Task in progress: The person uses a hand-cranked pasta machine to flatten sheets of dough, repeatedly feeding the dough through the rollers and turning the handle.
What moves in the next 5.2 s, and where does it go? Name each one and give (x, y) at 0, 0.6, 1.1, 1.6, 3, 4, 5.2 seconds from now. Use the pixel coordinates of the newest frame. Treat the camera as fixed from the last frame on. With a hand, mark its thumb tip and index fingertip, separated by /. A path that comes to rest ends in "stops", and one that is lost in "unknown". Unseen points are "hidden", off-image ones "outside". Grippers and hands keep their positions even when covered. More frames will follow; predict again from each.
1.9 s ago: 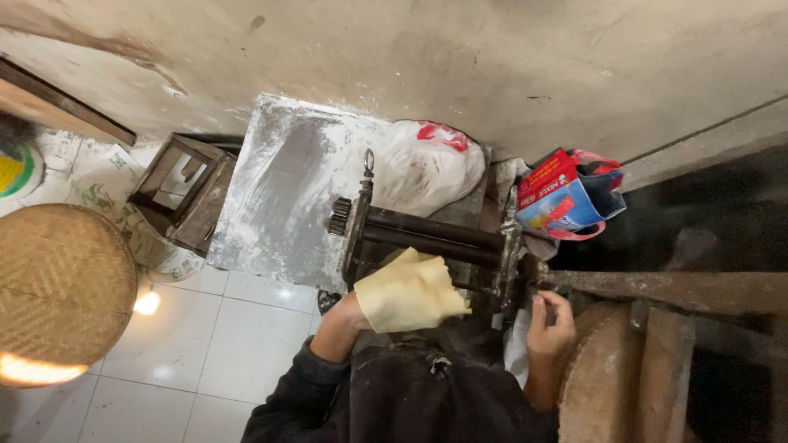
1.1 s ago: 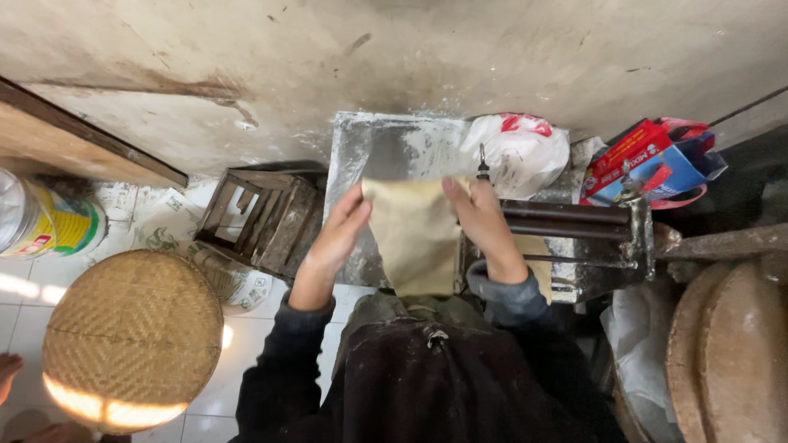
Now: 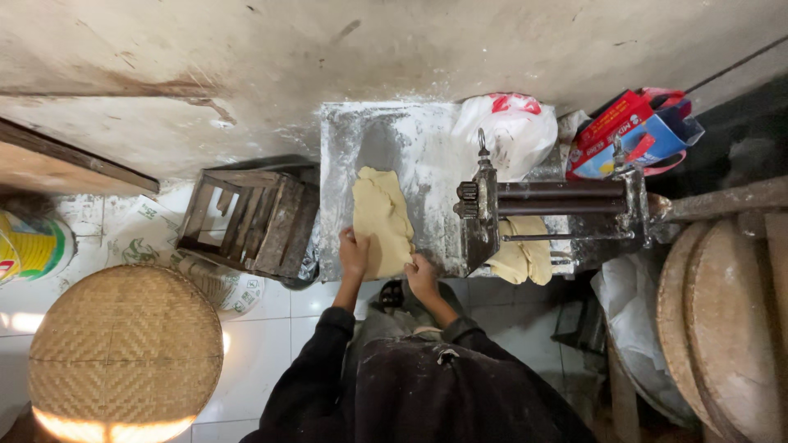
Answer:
wide dough sheet: (382, 223) (386, 228) (381, 223) (380, 226) (380, 230) (382, 245) (593, 171)
left hand: (368, 232)/(348, 223) (367, 199)/(359, 189) (402, 212)/(393, 187) (398, 271)/(403, 248) (364, 294)/(370, 268) (375, 266)/(394, 262) (583, 145)/(586, 138)
right hand: (403, 258)/(404, 252) (401, 255)/(406, 246) (400, 256)/(407, 248) (407, 269)/(410, 250) (382, 298)/(384, 272) (395, 272)/(395, 269) (617, 232)/(628, 225)

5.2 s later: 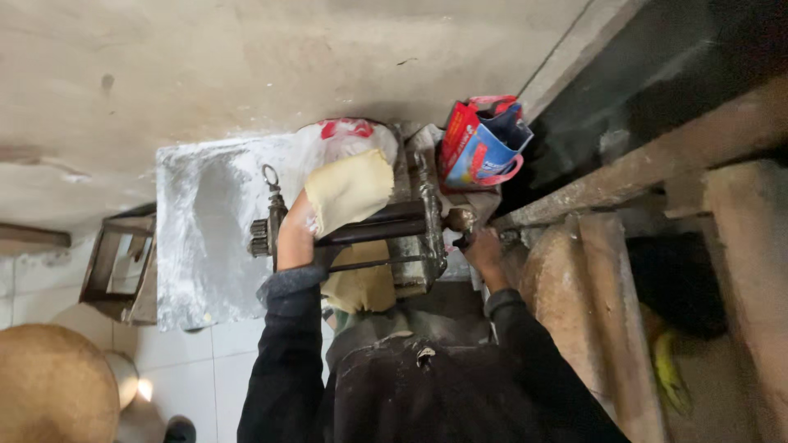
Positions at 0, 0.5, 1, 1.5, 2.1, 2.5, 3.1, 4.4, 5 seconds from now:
wide dough sheet: (350, 192) (345, 199) (349, 267) (345, 286) (344, 287) (355, 284) stops
metal crank handle: (483, 242) (526, 274) (542, 220) (536, 194) (515, 160) (474, 198) (527, 290) (540, 257) (472, 247)
left hand: (324, 169)/(340, 160) (331, 180)/(341, 171) (338, 310)/(347, 298) (319, 282)/(322, 275) (320, 284)/(324, 279) (324, 291)/(327, 283) (326, 277)/(329, 267) (331, 285)/(340, 281) (330, 288)/(344, 282)
right hand: (456, 240)/(468, 230) (496, 256)/(503, 272) (508, 201)/(519, 218) (502, 196)/(508, 193) (490, 173)/(495, 160) (455, 209)/(455, 203) (486, 291)/(504, 292) (497, 225)/(512, 240) (456, 263)/(470, 261)

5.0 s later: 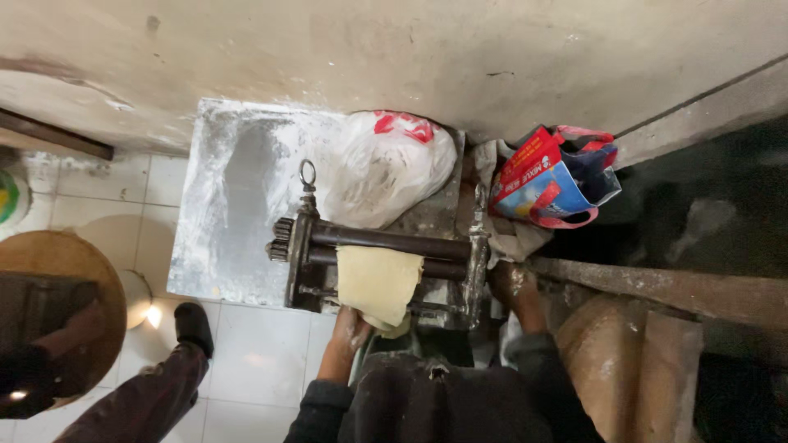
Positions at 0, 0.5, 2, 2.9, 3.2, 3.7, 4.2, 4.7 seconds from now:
wide dough sheet: (377, 284) (374, 285) (373, 299) (376, 297) (369, 298) (372, 292) (355, 304) (239, 375)
metal crank handle: (515, 281) (612, 290) (525, 316) (528, 226) (520, 329) (625, 295) (536, 271) hidden
left hand: (355, 289)/(370, 284) (360, 308)/(368, 295) (344, 330)/(358, 316) (356, 316)/(368, 307) (351, 320)/(367, 311) (356, 325)/(363, 317) (372, 329)/(359, 308) (198, 371)/(228, 342)
right hand: (492, 293)/(507, 294) (605, 252)/(592, 277) (493, 310)/(513, 313) (508, 213)/(512, 216) (491, 321)/(511, 322) (592, 258)/(596, 280) (513, 261)/(513, 247) (295, 414)/(287, 386)

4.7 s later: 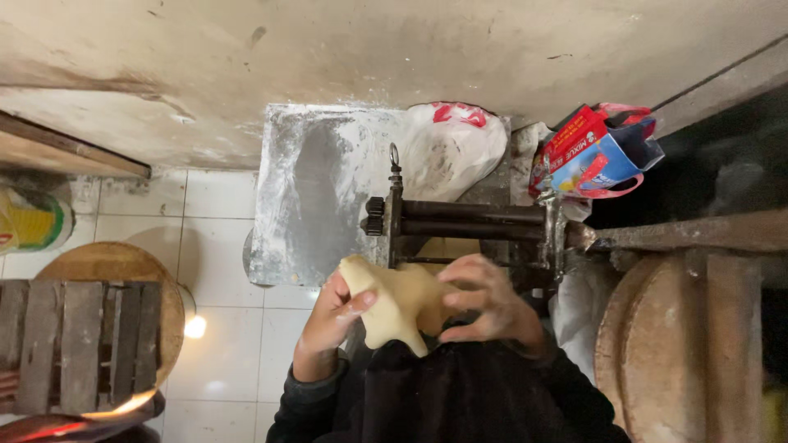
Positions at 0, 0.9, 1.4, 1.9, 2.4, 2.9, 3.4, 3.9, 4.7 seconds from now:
wide dough sheet: (396, 302) (295, 185) (299, 196) (304, 196) (313, 206) (307, 196) (302, 212) (300, 195) (300, 195)
left hand: (375, 292)/(383, 276) (274, 160)/(275, 146) (289, 252)/(258, 245) (299, 267)/(302, 257) (303, 281)/(298, 266) (277, 224)/(278, 211) (296, 190)/(289, 161) (286, 174)/(289, 150) (217, 201)/(220, 191)
right hand: (444, 331)/(452, 296) (349, 139)/(350, 106) (373, 140)/(368, 126) (374, 184)/(374, 168) (414, 111)/(414, 97) (338, 164)/(355, 147) (349, 172)/(346, 162) (369, 154)/(374, 144) (250, 185)/(257, 161)

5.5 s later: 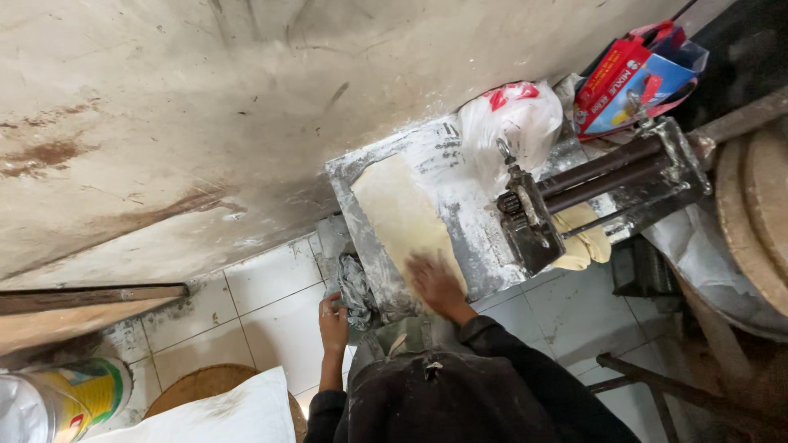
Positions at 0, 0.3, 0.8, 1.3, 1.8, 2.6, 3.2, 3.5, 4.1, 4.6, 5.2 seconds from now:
narrow dough strip: (571, 242) (571, 242) (571, 242) (581, 240) (573, 235) (580, 228) (573, 233) (570, 263) (697, 282) (752, 200) (785, 119)
folded dough piece: (592, 234) (592, 234) (593, 245) (589, 225) (574, 223) (561, 215) (558, 247) (558, 243) (547, 243) stops
left hand: (343, 307)/(338, 294) (366, 306)/(364, 293) (412, 292)/(415, 283) (527, 305)/(529, 294) (572, 290)/(577, 280) (570, 263)/(574, 246) (551, 220)/(549, 214) (538, 247)/(559, 251) (657, 317)/(661, 291) (693, 223)/(702, 199) (724, 139)/(740, 122)
right hand: (412, 282)/(407, 263) (453, 330)/(439, 314) (576, 275)/(588, 258) (595, 252)/(597, 221) (586, 235)/(586, 227) (574, 251)/(567, 249) (572, 252)/(584, 242) (594, 247)/(599, 243) (599, 225)/(591, 221) (631, 244)/(625, 230) (662, 168)/(668, 153)

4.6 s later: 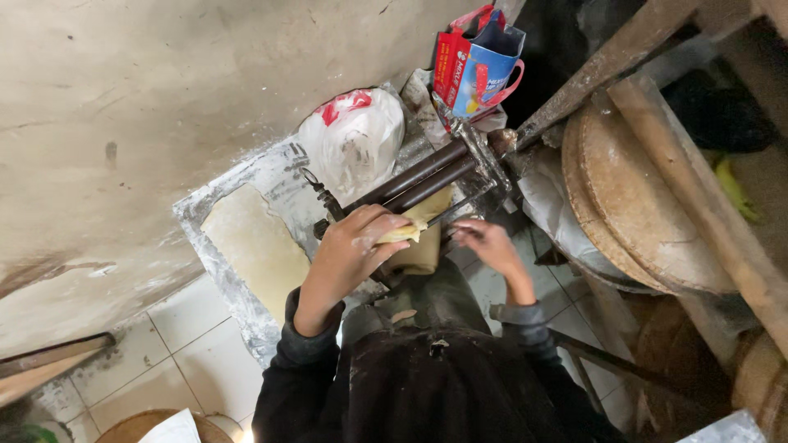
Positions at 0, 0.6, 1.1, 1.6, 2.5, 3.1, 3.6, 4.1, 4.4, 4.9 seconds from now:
narrow dough strip: (401, 231) (440, 148) (440, 178) (419, 222) (429, 209) (431, 215) (425, 218) (431, 206) (429, 214) (424, 216)
metal crank handle: hidden (533, 143) (602, 158) (614, 112) (496, 100) (621, 115) (535, 42) (593, 62) stops
left hand: (405, 245)/(406, 221) (440, 151)/(446, 133) (457, 202)/(460, 183) (406, 234)/(395, 226) (435, 223)/(430, 216) (442, 240)/(434, 227) (427, 219)/(432, 208) (439, 227)/(431, 217) (443, 232)/(439, 223) (440, 236)/(435, 229)
right hand: (464, 236)/(459, 224) (506, 147)/(509, 131) (563, 180)/(577, 170) (574, 105)/(587, 119) (482, 122)/(485, 117) (581, 112)/(605, 123) (509, 38)/(517, 50) (551, 62)/(575, 71) stops

